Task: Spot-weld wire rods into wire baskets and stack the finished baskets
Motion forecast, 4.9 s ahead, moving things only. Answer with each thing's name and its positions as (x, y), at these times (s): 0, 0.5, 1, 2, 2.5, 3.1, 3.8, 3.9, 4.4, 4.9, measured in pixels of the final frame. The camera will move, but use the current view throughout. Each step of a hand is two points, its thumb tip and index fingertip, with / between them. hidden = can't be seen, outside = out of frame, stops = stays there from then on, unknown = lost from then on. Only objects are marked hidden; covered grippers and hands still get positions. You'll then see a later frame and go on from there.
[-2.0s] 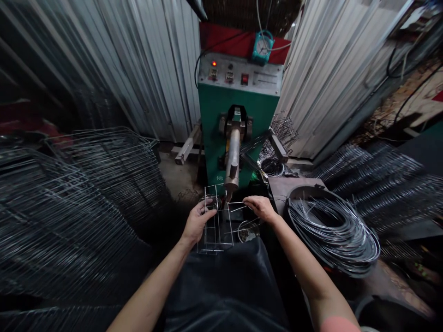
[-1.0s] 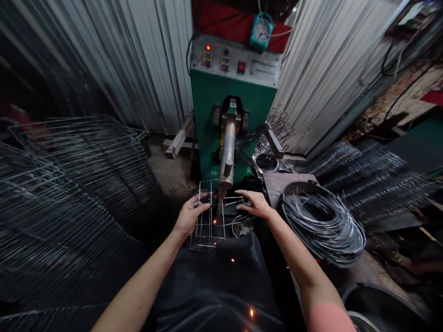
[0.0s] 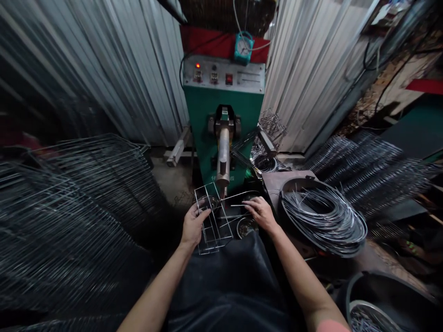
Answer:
wire basket with arched handle: (217, 217) (217, 215) (217, 211) (215, 207) (215, 207) (208, 274) (217, 266) (214, 267) (208, 258) (208, 257)
left hand: (210, 210)/(205, 201) (210, 209)/(204, 200) (210, 205)/(204, 197) (209, 198)/(204, 191) (209, 199)/(205, 191) (177, 256)/(188, 243) (178, 297)/(193, 277) (196, 297)/(196, 272) (203, 270)/(195, 262) (203, 267)/(195, 255)
right hand: (244, 208)/(241, 205) (242, 207)/(242, 207) (235, 202)/(234, 202) (233, 195)/(233, 196) (232, 196)/(232, 197) (258, 274)/(251, 255) (246, 295)/(241, 296) (242, 294)/(237, 295) (238, 214)/(237, 216) (229, 207)/(230, 208)

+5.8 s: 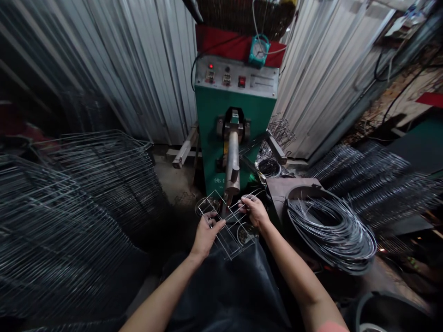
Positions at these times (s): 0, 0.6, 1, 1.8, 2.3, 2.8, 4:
wire basket with arched handle: (228, 222) (228, 222) (227, 223) (223, 216) (223, 215) (224, 215) (210, 255)
left hand: (223, 220)/(216, 214) (224, 216)/(216, 213) (223, 216)/(215, 213) (216, 211)/(208, 210) (217, 209)/(208, 209) (217, 208)/(208, 208) (198, 257)/(190, 250)
right hand: (241, 197)/(243, 198) (239, 195)/(242, 196) (239, 197)/(242, 197) (234, 194)/(236, 194) (234, 193)/(236, 194) (234, 193)/(236, 193) (249, 242)/(250, 242)

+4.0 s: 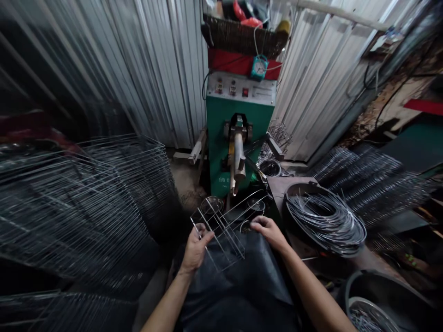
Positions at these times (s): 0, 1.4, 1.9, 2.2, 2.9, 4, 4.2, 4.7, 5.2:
wire basket with arched handle: (221, 231) (234, 309) (228, 303) (230, 287) (231, 274) (236, 264) (236, 265) (235, 265) (237, 269)
left hand: (212, 231)/(205, 227) (226, 208)/(224, 202) (222, 214)/(221, 212) (226, 208)/(227, 205) (222, 206)/(229, 202) (225, 198)/(226, 201) (225, 198)/(226, 201) (227, 197)/(228, 200) (190, 277)/(193, 271)
right hand: (253, 221)/(253, 222) (263, 205)/(255, 204) (249, 211)/(246, 211) (250, 210)/(244, 201) (249, 209)/(240, 200) (243, 198)/(238, 195) (242, 199)/(238, 196) (241, 197)/(240, 198) (290, 307)/(274, 280)

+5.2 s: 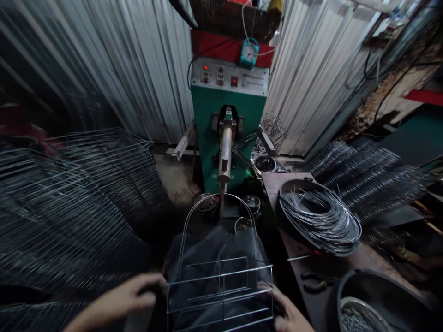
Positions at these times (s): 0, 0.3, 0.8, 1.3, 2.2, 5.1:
wire basket with arched handle: (221, 275) (217, 280) (218, 270) (219, 267) (216, 276) (219, 256)
left hand: (166, 288)/(173, 279) (188, 305)/(191, 307) (183, 298)/(180, 313) (179, 303)/(179, 320) (173, 315)/(173, 310) (208, 274)/(198, 263)
right hand: (277, 315)/(263, 284) (261, 300)/(251, 295) (263, 303)/(253, 298) (261, 302)/(250, 309) (250, 312)/(238, 306) (279, 250)/(277, 256)

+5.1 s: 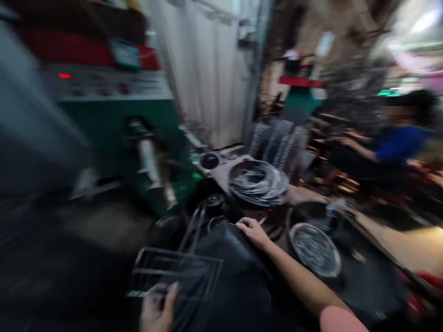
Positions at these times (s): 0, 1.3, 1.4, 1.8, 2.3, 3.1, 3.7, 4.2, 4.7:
wire basket with arched handle: (181, 267) (158, 292) (155, 296) (155, 296) (154, 268) (151, 250) (146, 250) (167, 267) (180, 286)
left hand: (173, 291)/(161, 292) outside (120, 329)/outside (175, 257)/(166, 251) (170, 227)/(164, 231) (165, 216)/(160, 219) (160, 214)/(154, 219) (167, 235)/(162, 234) (138, 237)/(143, 225)
right hand: (235, 224)/(236, 229) (177, 237)/(185, 242) (175, 240)/(183, 246) (174, 240)/(182, 247) (173, 216)/(177, 222) (170, 213)/(171, 217) (176, 248)/(172, 247) (218, 248)/(212, 246) (235, 229)/(231, 233)

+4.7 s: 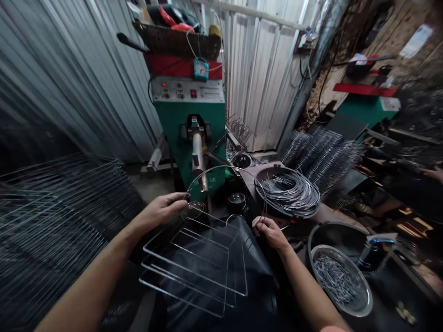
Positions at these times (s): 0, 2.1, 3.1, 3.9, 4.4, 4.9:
wire basket with arched handle: (204, 249) (187, 254) (192, 256) (191, 239) (187, 225) (187, 218)
right hand: (256, 224)/(252, 226) (207, 219)/(211, 226) (212, 218)/(215, 227) (211, 200)/(212, 210) (207, 193)/(208, 200) (206, 189)/(206, 195)

